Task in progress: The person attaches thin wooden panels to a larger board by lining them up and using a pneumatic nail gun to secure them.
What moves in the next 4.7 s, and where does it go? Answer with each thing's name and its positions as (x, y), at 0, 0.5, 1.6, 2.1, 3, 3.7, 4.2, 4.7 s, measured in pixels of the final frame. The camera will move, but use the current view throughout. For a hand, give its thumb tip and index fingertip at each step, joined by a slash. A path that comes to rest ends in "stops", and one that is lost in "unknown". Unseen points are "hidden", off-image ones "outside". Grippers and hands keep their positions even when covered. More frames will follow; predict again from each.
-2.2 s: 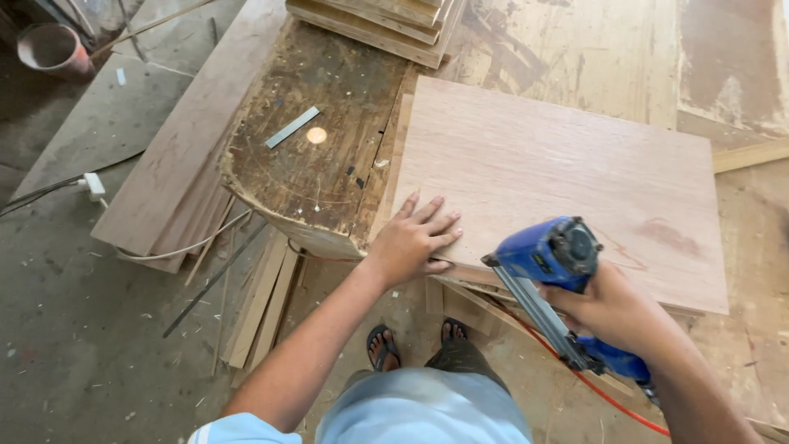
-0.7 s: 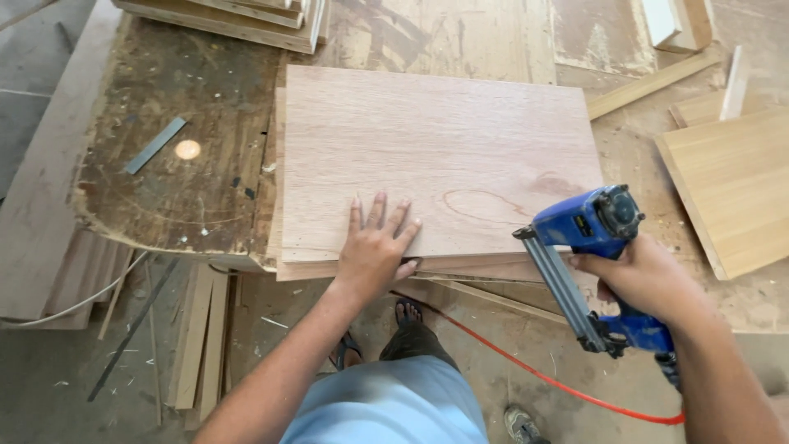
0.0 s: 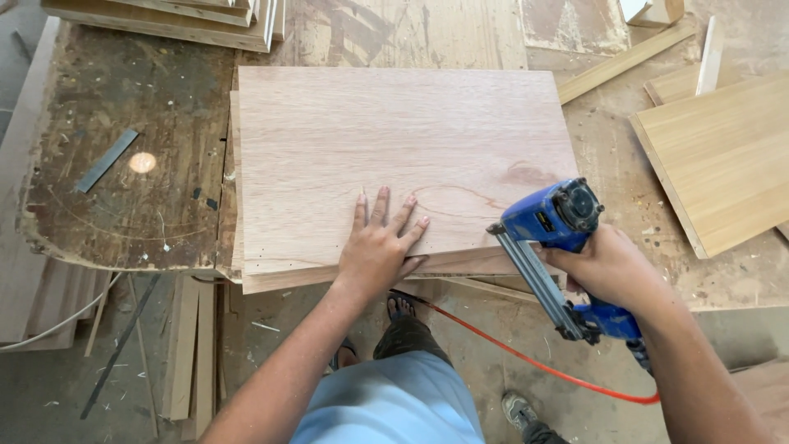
blue pneumatic nail gun: (561, 247) (579, 258) (631, 256) (694, 252) (681, 248) (629, 217) (621, 231) (621, 231)
plywood panel with oval mark: (404, 163) (405, 164) (404, 170) (403, 172) (407, 168) (439, 155) (426, 157) (431, 161)
left hand: (432, 259)/(429, 216) (433, 261)/(431, 218) (490, 242)/(500, 220) (487, 243)/(501, 220) (485, 240)/(501, 219) (522, 277)/(513, 253) (253, 235)/(232, 226) (265, 228)/(241, 222)
right hand: (545, 254)/(566, 278) (564, 268)/(578, 281) (607, 259)/(621, 270) (662, 246)/(665, 258) (658, 243)/(661, 243) (603, 224)/(651, 206) unknown

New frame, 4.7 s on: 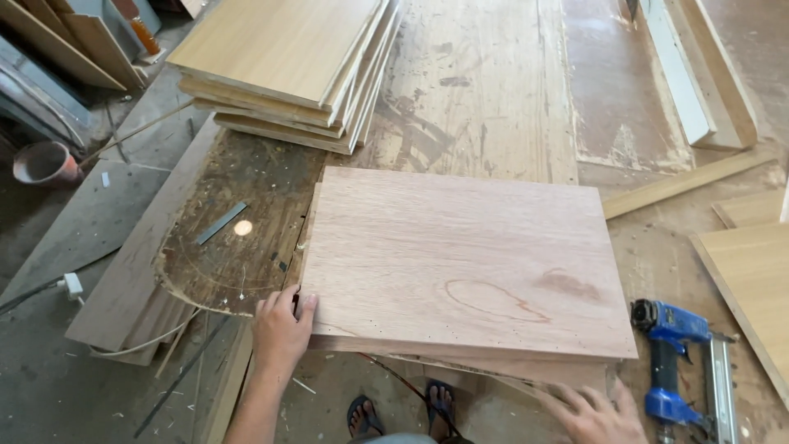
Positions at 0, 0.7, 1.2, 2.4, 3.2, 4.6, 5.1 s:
plywood panel with oval mark: (462, 259) (542, 229) (524, 172) (729, 272) outside outside outside
plywood panel with dark streak: hidden (531, 291) (531, 291) (531, 291) (531, 291) (547, 251) (475, 225)
thin wooden strip: hidden hidden (550, 284) (550, 284) (427, 328) (619, 269) (598, 312)
left hand: (314, 296)/(298, 287) (286, 202)/(285, 215) (333, 116)/(295, 110) (449, 129)/(436, 127) (387, 361)/(373, 309) (310, 306)/(288, 313) (277, 241)/(275, 231)
right hand: (548, 423)/(547, 424) (757, 261)/(780, 248) (731, 170)/(751, 141) outside/(735, 416) outside (629, 350)/(626, 358) outside/(685, 420)

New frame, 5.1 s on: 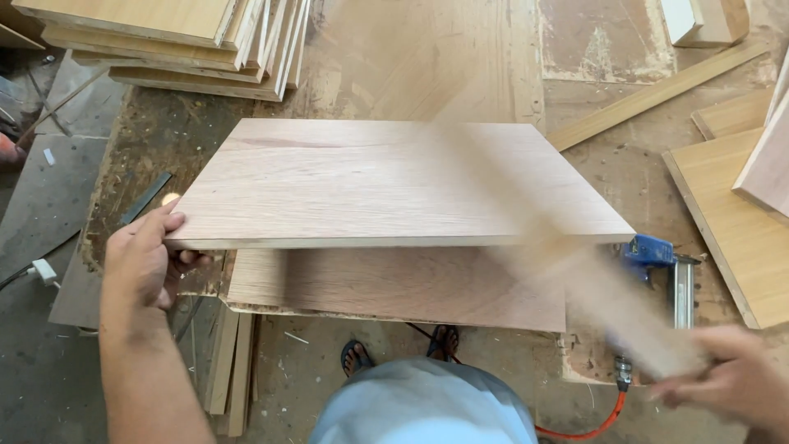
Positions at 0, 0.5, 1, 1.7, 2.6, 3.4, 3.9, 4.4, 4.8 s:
plywood panel with dark streak: (394, 179) (390, 182) (384, 202) (415, 220) (426, 198) (405, 208) (402, 210) (399, 219) (394, 231)
thin wooden strip: (555, 253) (416, 300) (409, 281) hidden hidden hidden hidden hidden hidden
left hand: (181, 219)/(183, 207) (182, 213)/(192, 199) (200, 223)/(205, 230) (260, 268)/(249, 259) (262, 257)/(230, 250) (242, 306)/(214, 287) (234, 307)/(214, 286) (273, 306)/(235, 271) (542, 319)/(571, 296)
right hand: (648, 391)/(640, 351) (482, 327)/(473, 287) (611, 224)/(584, 223) (582, 292)/(592, 271) (580, 276)/(585, 263) (561, 302)/(564, 297) (562, 306)/(565, 300) (562, 303)/(563, 302) (566, 305)/(562, 306)

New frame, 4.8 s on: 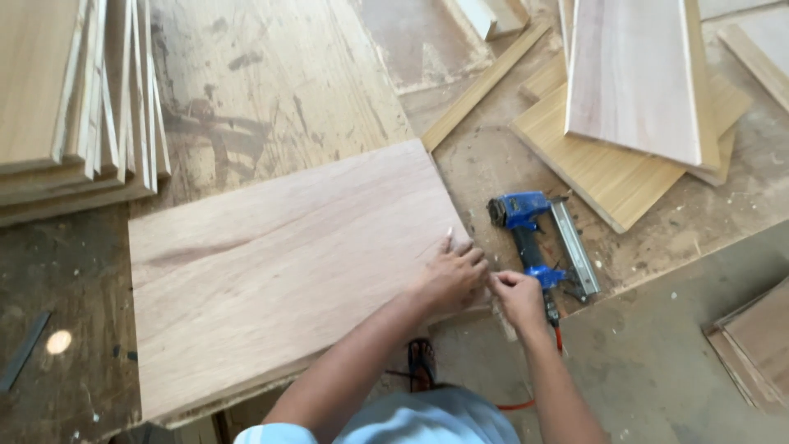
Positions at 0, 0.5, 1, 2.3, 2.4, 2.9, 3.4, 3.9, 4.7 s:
plywood panel with dark streak: (296, 274) (302, 266) (302, 260) (310, 255) (310, 257) (307, 256) (303, 251) (325, 241) (348, 221)
left hand: (473, 298)/(486, 268) (488, 289)/(493, 274) (495, 290)/(492, 275) unknown
right hand: (487, 278)/(485, 279) (482, 276)/(485, 288) (484, 274)/(485, 287) (483, 275)/(485, 277) (483, 275)/(486, 276) (481, 275)/(485, 276) (482, 276)/(486, 270) (481, 280)/(499, 299) (709, 149)/(675, 175)

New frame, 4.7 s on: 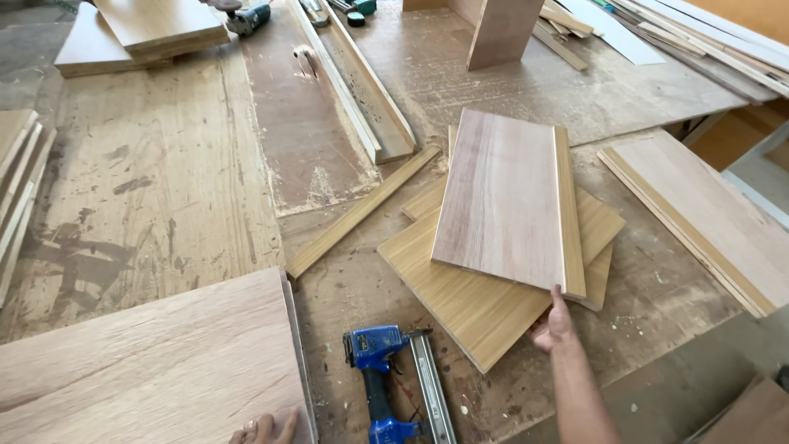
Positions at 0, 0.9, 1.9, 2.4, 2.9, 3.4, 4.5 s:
plywood panel with oval mark: (508, 197) (531, 192) (516, 197) stops
plywood panel with dark streak: (148, 370) (136, 389) (160, 377) (143, 393) (111, 424) (111, 424) (113, 396)
thin wooden strip: (364, 211) (364, 211) (364, 211) (364, 211) (370, 207) (352, 193) (370, 266)
yellow-brown veneered board: (481, 294) (555, 304) (564, 305) (571, 306) (478, 303) stops
left hand: (294, 436)/(293, 408) (303, 430)/(301, 414) outside/(319, 435) outside/(317, 438) outside unknown
right hand: (559, 281)/(543, 301) (611, 264)/(618, 278) (513, 334)/(513, 304) (487, 307)/(491, 304) (346, 254)/(326, 232) (338, 214)/(336, 196) (426, 271)/(437, 282)

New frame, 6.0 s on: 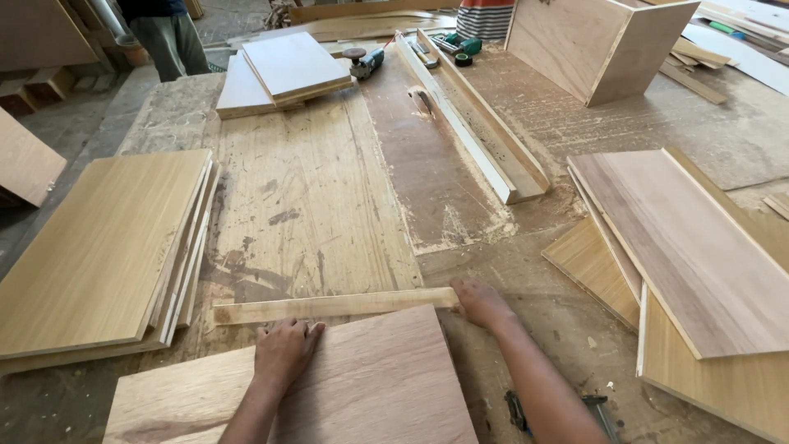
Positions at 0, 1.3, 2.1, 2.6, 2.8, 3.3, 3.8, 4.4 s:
plywood panel with dark streak: (302, 395) (298, 415) (288, 435) outside outside outside outside outside
thin wooden strip: (335, 306) (456, 352) stops
left hand: (322, 323)/(308, 331) (320, 334)/(305, 346) outside outside outside outside outside outside
right hand: (453, 308)/(450, 283) (460, 364)/(458, 324) outside outside outside outside stops

